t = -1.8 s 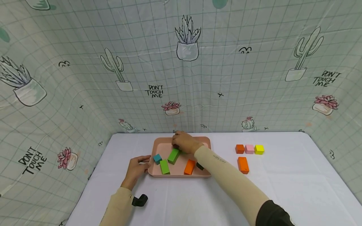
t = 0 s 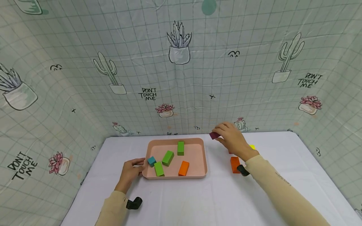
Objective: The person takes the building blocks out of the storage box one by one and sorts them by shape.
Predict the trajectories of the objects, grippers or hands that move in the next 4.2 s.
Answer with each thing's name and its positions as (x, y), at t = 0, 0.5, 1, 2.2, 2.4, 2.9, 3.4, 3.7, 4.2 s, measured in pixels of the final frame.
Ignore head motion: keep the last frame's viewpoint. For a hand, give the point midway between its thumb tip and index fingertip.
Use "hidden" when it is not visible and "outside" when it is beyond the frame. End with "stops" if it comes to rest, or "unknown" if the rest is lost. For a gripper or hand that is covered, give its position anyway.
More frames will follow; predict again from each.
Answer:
purple cube: (214, 135) (243, 137) (262, 144) (260, 149) stops
right hand: (215, 135) (243, 137) (261, 144) (258, 148) (257, 148) (243, 141) (215, 141) (202, 142) (183, 146)

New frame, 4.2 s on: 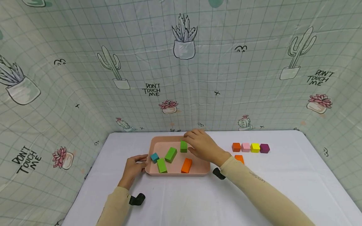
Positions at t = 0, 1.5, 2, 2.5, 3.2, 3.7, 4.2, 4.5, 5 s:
teal cube: (155, 158) (155, 158) (154, 161) (158, 159) (163, 156) (164, 149) (181, 140) (195, 139) (215, 137)
right hand: (187, 144) (158, 155) (157, 158) (159, 156) (165, 157) (165, 148) (183, 141) (196, 140) (215, 138)

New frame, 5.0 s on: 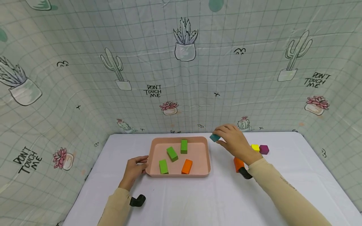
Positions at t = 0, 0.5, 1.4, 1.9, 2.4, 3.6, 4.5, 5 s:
teal cube: (215, 137) (239, 139) (275, 145) (275, 149) stops
right hand: (215, 138) (240, 140) (273, 145) (273, 149) (271, 150) (233, 145) (198, 158) (190, 164)

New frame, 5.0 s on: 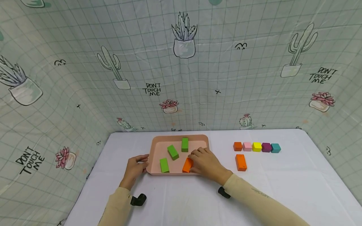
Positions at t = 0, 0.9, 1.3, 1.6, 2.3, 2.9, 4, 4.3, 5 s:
orange rectangular block: (187, 165) (191, 163) (193, 161) (199, 156) (231, 149) (254, 154) (252, 161) stops
right hand: (190, 163) (192, 161) (194, 159) (200, 155) (232, 148) (255, 154) (252, 160) (252, 160) (249, 153)

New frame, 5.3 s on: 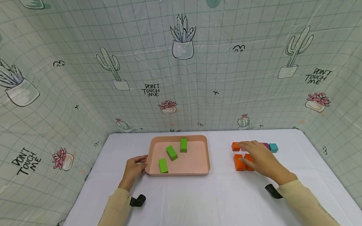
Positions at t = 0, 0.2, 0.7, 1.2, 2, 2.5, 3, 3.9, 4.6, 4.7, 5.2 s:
green rectangular block: (183, 145) (183, 145) (183, 145) (183, 145) (183, 146) (183, 147) (183, 148) (187, 150) (201, 143) (206, 143) (233, 141)
right hand: (239, 152) (233, 152) (213, 150) (196, 144) (184, 144) (184, 146) (184, 148) (188, 150) (202, 143) (206, 142) (232, 141)

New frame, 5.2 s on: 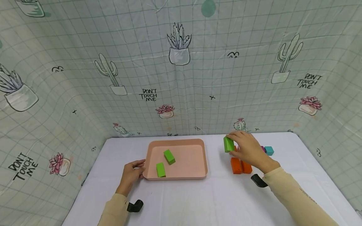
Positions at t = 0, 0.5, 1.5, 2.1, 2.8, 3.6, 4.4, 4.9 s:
green rectangular block: (229, 144) (253, 152) (256, 164) stops
right hand: (229, 144) (252, 152) (255, 164) (255, 164) (227, 153) (192, 150) (178, 152) (173, 152)

